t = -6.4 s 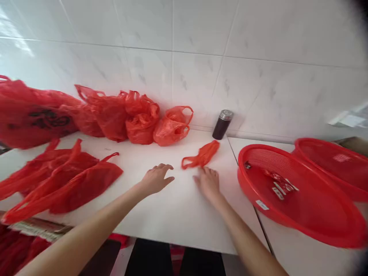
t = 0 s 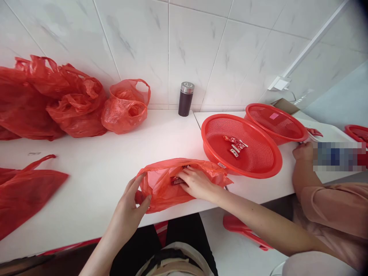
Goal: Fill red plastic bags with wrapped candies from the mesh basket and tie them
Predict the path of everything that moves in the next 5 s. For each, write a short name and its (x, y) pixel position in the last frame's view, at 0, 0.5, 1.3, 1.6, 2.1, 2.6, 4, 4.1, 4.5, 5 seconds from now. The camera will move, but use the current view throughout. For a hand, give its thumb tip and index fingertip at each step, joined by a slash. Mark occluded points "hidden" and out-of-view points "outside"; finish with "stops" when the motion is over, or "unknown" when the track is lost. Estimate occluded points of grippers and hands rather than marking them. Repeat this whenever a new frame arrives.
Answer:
red plastic bag: (173, 185) (174, 184) (180, 183) (180, 183) (180, 183) (173, 185) (179, 183) stops
bunch of red and orange wrapped candies: (231, 140) (231, 140) (229, 139) (228, 136) (200, 144) (178, 174) (165, 189) stops
red and white wrapped candy: (241, 145) (241, 145) hidden hidden hidden hidden (216, 146) (216, 146) (213, 132) (177, 189)
small white wrapped candy: (234, 152) (234, 152) (234, 152) (234, 152) (234, 152) (234, 152) (234, 152) (234, 152) (234, 152) (225, 146)
left hand: (149, 191)/(147, 174) (147, 193)/(145, 172) (148, 193)/(144, 173) (147, 192)/(142, 173) (150, 188)/(142, 171) (148, 191)/(140, 172) (147, 191)/(140, 173) (147, 192)/(139, 173) (148, 192)/(140, 173) (148, 191)/(140, 168)
right hand: (181, 182)/(174, 177) (189, 172)/(181, 166) (222, 143)/(227, 134) (224, 138)/(225, 136) (201, 142)/(203, 148) (179, 164)/(174, 171) (215, 148)/(214, 143) (213, 150)/(210, 144) (215, 130)/(211, 136) (220, 147)/(220, 139)

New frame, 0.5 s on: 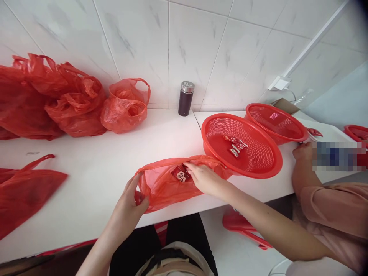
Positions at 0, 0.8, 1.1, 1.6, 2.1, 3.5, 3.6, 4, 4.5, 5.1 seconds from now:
bunch of red and orange wrapped candies: (231, 140) (229, 139) (228, 136) (200, 144) (178, 173) (165, 189) stops
red and white wrapped candy: (241, 145) hidden hidden hidden hidden (216, 146) (216, 145) (213, 131) (177, 189) (177, 189)
small white wrapped candy: (234, 152) (234, 152) (234, 152) (234, 152) (234, 152) (234, 152) (234, 152) (234, 152) (226, 146) (214, 138)
right hand: (189, 171)/(181, 165) (222, 142)/(227, 134) (224, 137)/(226, 136) (201, 142)/(204, 148) (179, 164)/(174, 170) (216, 147)/(214, 142) (213, 150)/(210, 144) (215, 130)/(211, 136) (220, 147)/(220, 139) (218, 140)/(216, 129)

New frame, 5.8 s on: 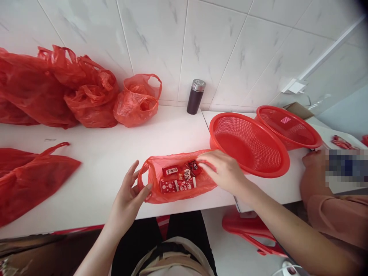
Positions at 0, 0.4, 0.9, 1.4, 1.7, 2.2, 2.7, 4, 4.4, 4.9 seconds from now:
red plastic bag: (177, 178) (182, 180) (153, 174) (166, 176) (164, 161) (154, 168) (161, 165) (164, 170) stops
left hand: (152, 183)/(138, 161) (139, 185)/(137, 188) (94, 115)/(84, 72) (104, 120)/(113, 119) (118, 97)/(132, 78) (162, 106)/(155, 125) (163, 151)/(171, 156) (153, 154)/(155, 157) (150, 156)/(153, 158) (149, 155)/(150, 158)
right hand: (203, 163)/(197, 163) (224, 166)/(221, 162) (222, 127)/(222, 121) (217, 101)/(215, 83) (207, 91)/(196, 77) (162, 111)/(151, 98) (176, 129)/(165, 127) (176, 161)/(176, 157) (180, 159)/(179, 156) (181, 160)/(180, 157)

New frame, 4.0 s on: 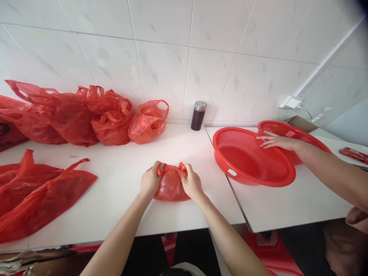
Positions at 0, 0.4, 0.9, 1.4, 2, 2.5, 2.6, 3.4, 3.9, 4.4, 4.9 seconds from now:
red plastic bag: (171, 184) (173, 182) (173, 183) (170, 186) (171, 186) (169, 191) (170, 192) (147, 187) (152, 193) hidden outside
left hand: (161, 169)/(163, 171) (159, 170)/(161, 172) (158, 170)/(158, 173) (149, 173)/(151, 178) (153, 178)/(161, 179) (174, 176)/(177, 176) (174, 175)/(174, 180) (134, 188)/(126, 177) (152, 186)/(149, 178) unknown
right hand: (183, 175)/(182, 172) (186, 173)/(185, 171) (188, 174)/(186, 172) (183, 174)/(191, 176) (189, 158)/(194, 166) (164, 163)/(169, 166) (165, 161)/(170, 163) (161, 160)/(165, 162) (163, 168)/(165, 167) (164, 171)/(167, 169) (151, 181)/(158, 177)

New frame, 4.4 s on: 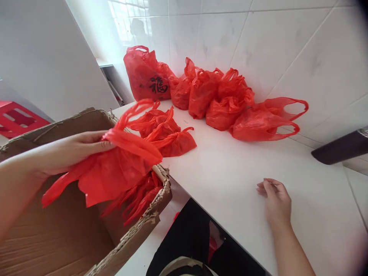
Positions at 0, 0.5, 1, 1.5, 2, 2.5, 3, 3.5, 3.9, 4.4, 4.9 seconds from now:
red plastic bag: (112, 167) (95, 188) (144, 215) (152, 210) (151, 206) (153, 205) (151, 204) (150, 203) (152, 198) stops
tied red plastic bag: (177, 143) (177, 143) (177, 143) (177, 143) (177, 143) (177, 143) (177, 143) (177, 143) (176, 143) (93, 120) (82, 162)
left hand: (117, 141)/(126, 137) (104, 169)/(111, 171) (154, 200)/(155, 201) (155, 204)/(157, 201) (154, 189)/(154, 184) (154, 192)/(156, 185) unknown
right hand: (264, 181)/(264, 180) (245, 181)/(248, 181) (167, 188)/(168, 171) (167, 187)/(169, 172) (167, 187)/(168, 174) stops

